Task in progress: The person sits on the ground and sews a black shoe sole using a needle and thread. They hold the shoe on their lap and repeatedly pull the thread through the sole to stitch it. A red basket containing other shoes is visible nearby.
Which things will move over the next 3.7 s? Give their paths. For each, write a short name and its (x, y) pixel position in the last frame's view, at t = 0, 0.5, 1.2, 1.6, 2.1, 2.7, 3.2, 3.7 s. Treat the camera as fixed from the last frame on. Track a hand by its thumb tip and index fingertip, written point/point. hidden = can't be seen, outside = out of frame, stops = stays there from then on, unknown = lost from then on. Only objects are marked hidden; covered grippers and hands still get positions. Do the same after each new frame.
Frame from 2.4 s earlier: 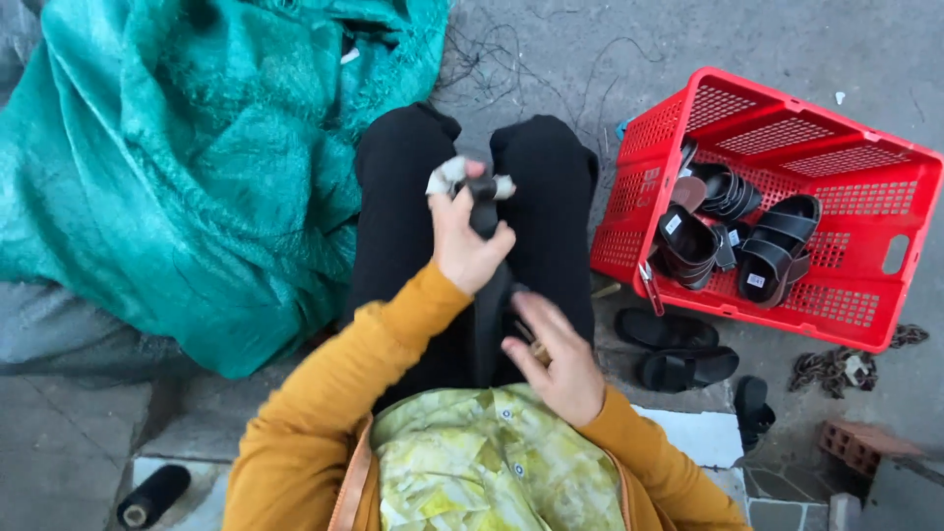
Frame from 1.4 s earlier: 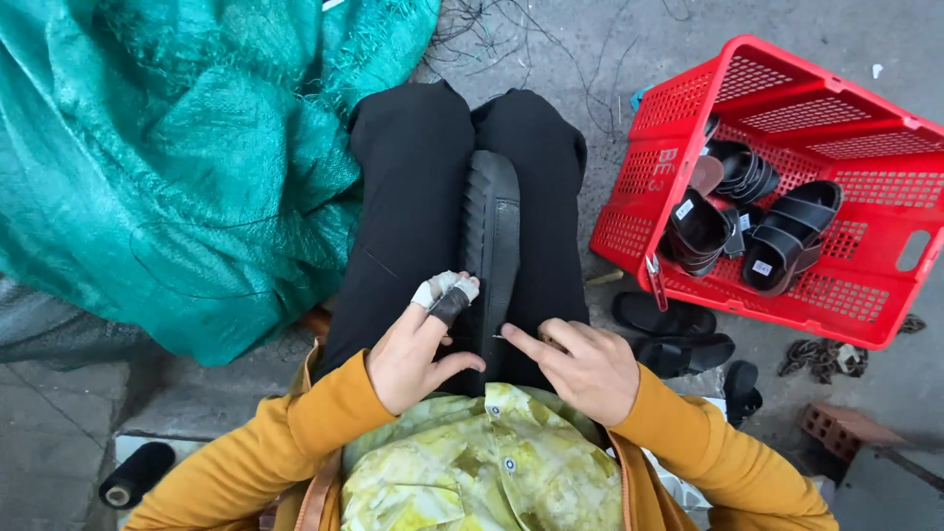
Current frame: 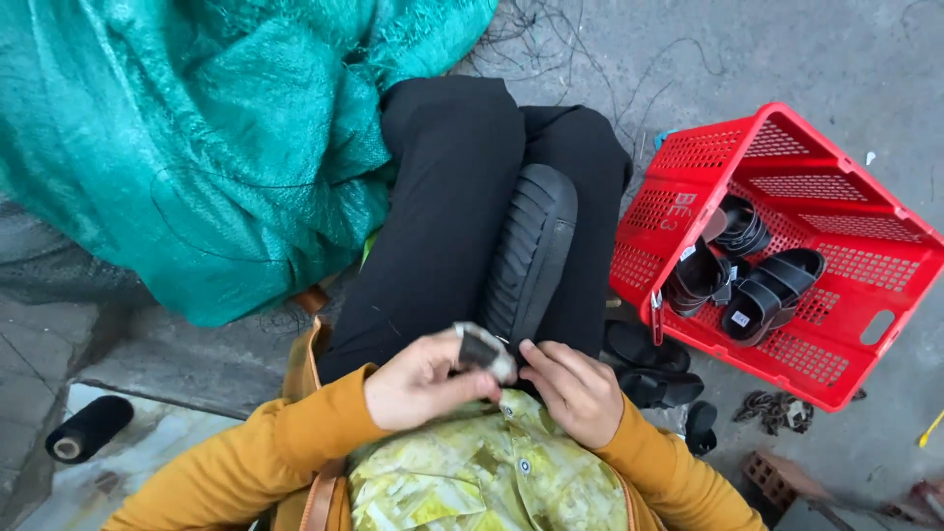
sewing awl with wooden handle: (525, 351) (589, 369) (546, 379) (555, 362) (808, 371) (555, 377) (558, 352) (525, 343)
black sewing thread: (386, 320) (395, 319) (410, 318) (405, 307) (387, 295) (402, 270) (414, 250) hidden
left hand: (488, 382)/(499, 374) (516, 381)/(541, 342) (521, 378)/(510, 367) (514, 375)/(521, 368) (490, 365)/(482, 339) (491, 194)/(492, 241) (491, 362)/(501, 293) (496, 368)/(486, 323)
right hand: (525, 372)/(526, 345) (586, 381)/(548, 344) (565, 391)/(564, 382) (565, 370)/(562, 357) (818, 362)/(816, 358) (536, 372)/(523, 363) (553, 363)/(526, 330) (534, 362)/(530, 340)

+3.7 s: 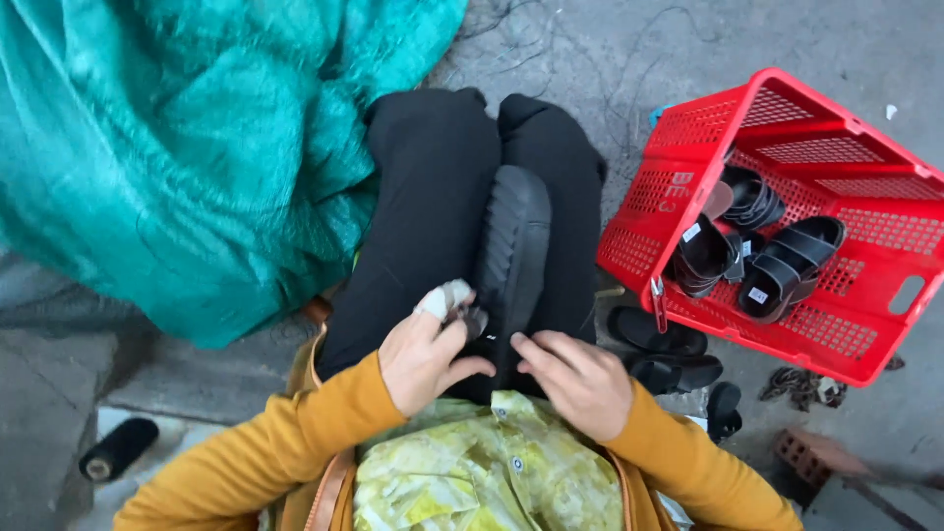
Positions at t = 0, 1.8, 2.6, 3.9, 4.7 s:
sewing awl with wooden handle: (516, 344) hidden (554, 338) hidden hidden
left hand: (490, 371)/(475, 327) (496, 380)/(474, 339) (439, 282)/(461, 232) (488, 355)/(491, 316) (500, 368)/(476, 312)
right hand: (528, 362)/(520, 341) (726, 310)/(716, 296) (549, 354)/(519, 323) (559, 361)/(543, 343) (618, 353)/(615, 309)

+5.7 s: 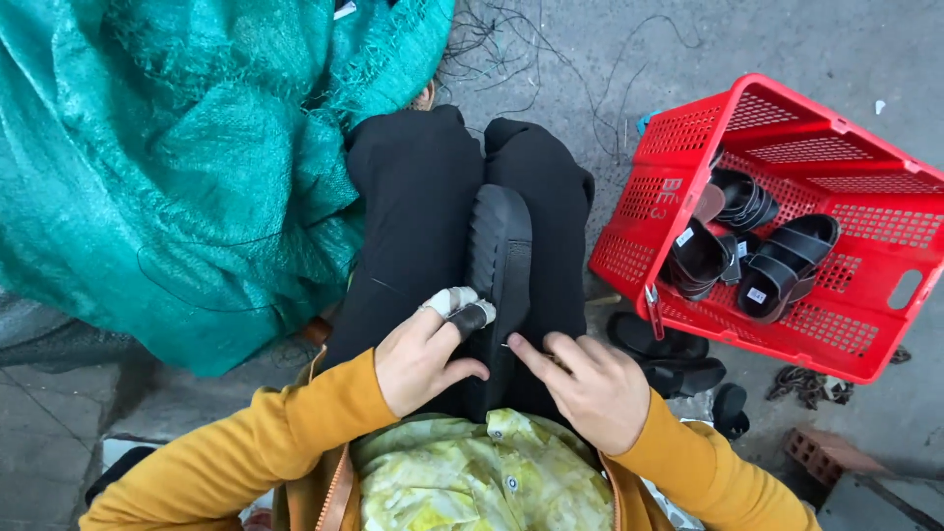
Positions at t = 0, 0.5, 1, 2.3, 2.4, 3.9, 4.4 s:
sewing awl with wooden handle: (543, 353) (516, 354) (545, 362) (577, 388) (571, 386) (519, 336) (551, 343)
black sewing thread: (382, 283) (381, 308) (381, 334) (516, 244) (519, 247) (462, 185) (378, 308)
left hand: (487, 373)/(486, 311) (469, 381)/(485, 368) (500, 374)/(505, 366) (476, 314)/(496, 320) (470, 259)/(491, 279) (484, 345)/(489, 329) (503, 366)/(500, 364)
right hand: (548, 366)/(513, 335) (519, 368)/(515, 340) (564, 378)/(544, 354) (549, 383)/(539, 368) (544, 375)/(530, 364) (529, 352)/(523, 326) (558, 357)/(541, 334)

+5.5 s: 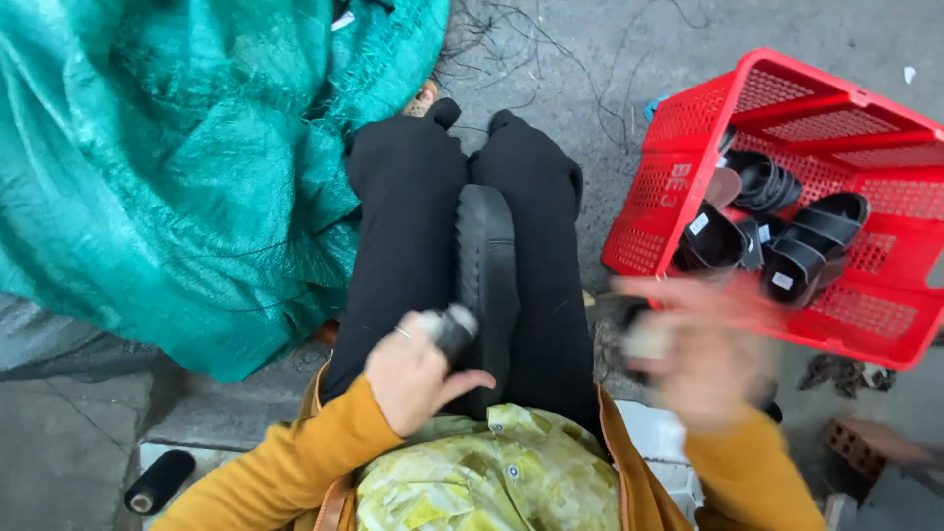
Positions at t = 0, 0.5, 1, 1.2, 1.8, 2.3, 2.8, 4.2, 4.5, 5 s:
sewing awl with wooden handle: (649, 339) (554, 375) (543, 338) (527, 338) (530, 336) (557, 358) (550, 334) (513, 335) (513, 340) (537, 367)
black sewing thread: hidden hidden (390, 262) (382, 270) (371, 322) (377, 309) hidden hidden hidden (376, 325)
left hand: (490, 382)/(465, 319) (446, 165)/(480, 198) (478, 361)/(474, 292) (482, 357)/(473, 293) (467, 343)/(467, 327) (496, 353)/(497, 312) (437, 321)/(447, 285) (489, 358)/(473, 324) (472, 373)/(482, 355) (485, 363)/(494, 354)
right hand: (679, 316)/(627, 282) (529, 364)/(523, 350) (547, 343)/(510, 315) (537, 346)/(497, 315) (524, 348)/(505, 324) (556, 359)/(540, 334) (545, 339)/(507, 320) (525, 350)/(515, 325) (520, 354)/(514, 325) (560, 374)/(532, 353)

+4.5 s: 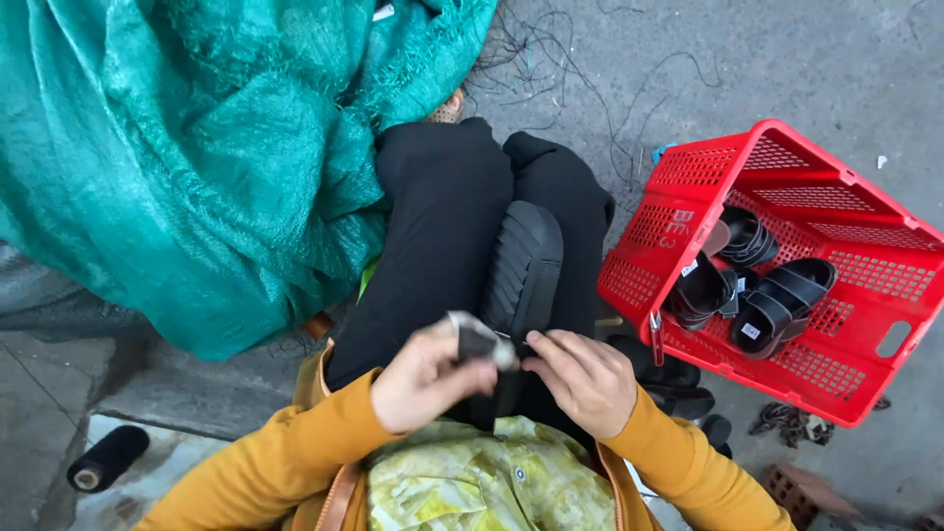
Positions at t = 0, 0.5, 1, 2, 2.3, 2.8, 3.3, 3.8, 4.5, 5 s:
sewing awl with wooden handle: (528, 348) (548, 377) (596, 366) (568, 343) (561, 347) (526, 331) (566, 349) (579, 346) (554, 356) (531, 342)
black sewing thread: hidden (397, 317) (406, 297) (423, 257) (415, 263) hidden hidden hidden (405, 300) (394, 306)
left hand: (487, 376)/(502, 359) (502, 367)/(514, 360) (505, 377)/(482, 314) (496, 357)/(499, 285) (495, 360)/(499, 290) (499, 362)/(473, 336) (490, 351)/(494, 317) (479, 338)/(509, 290) (505, 363)/(510, 297) (495, 385)/(477, 373)
right hand: (531, 363)/(533, 334) (568, 387)/(546, 363) (594, 385)/(591, 310) (564, 350)/(533, 320) (559, 356)/(528, 320) (525, 348)/(533, 320) (557, 351)/(550, 346) (574, 355)/(547, 321) (556, 365)/(532, 329) (535, 361)/(531, 336)

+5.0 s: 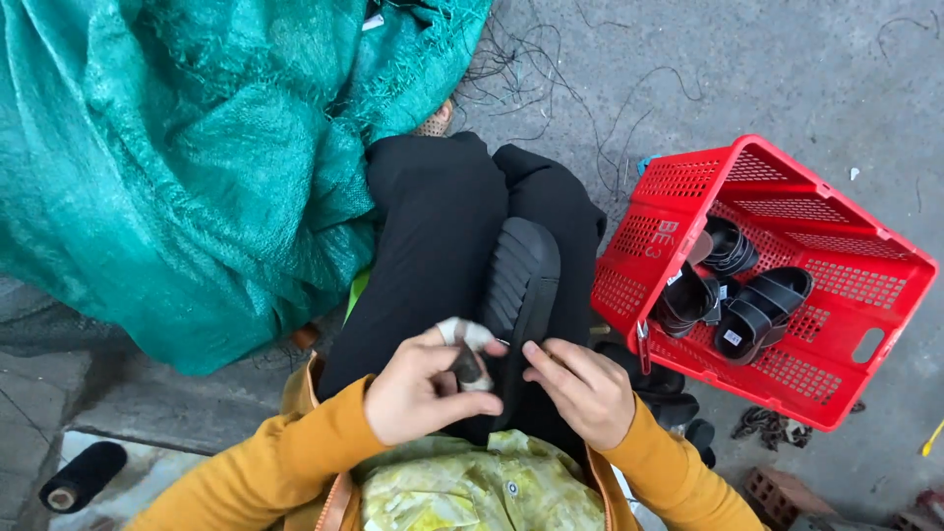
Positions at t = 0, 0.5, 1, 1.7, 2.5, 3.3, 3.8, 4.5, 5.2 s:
black shoe sole: (516, 319) (502, 309) (504, 306) (502, 306) (494, 319) (496, 312) (496, 312) (501, 320) (515, 320)
sewing awl with wooden handle: (528, 353) (551, 364) (575, 376) (556, 354) (672, 380) (552, 363) (567, 361) (572, 346) (530, 339)
black sewing thread: (390, 316) (378, 323) (398, 315) (404, 308) (530, 335) hidden hidden (422, 261) hidden
left hand: (493, 397)/(475, 385) (508, 368)/(516, 335) (497, 371)/(507, 356) (516, 356)/(523, 354) (483, 365)/(462, 318) (474, 318)/(501, 323) (504, 72)/(512, 101) (500, 354)/(508, 291) (502, 363)/(501, 292)
right hand: (532, 371)/(529, 347) (589, 384)/(580, 381) (582, 386)/(566, 361) (564, 361)/(562, 344) (678, 399)/(697, 369) (540, 383)/(552, 332) (541, 361)/(537, 337) (562, 352)/(538, 320) (540, 356)/(533, 333)

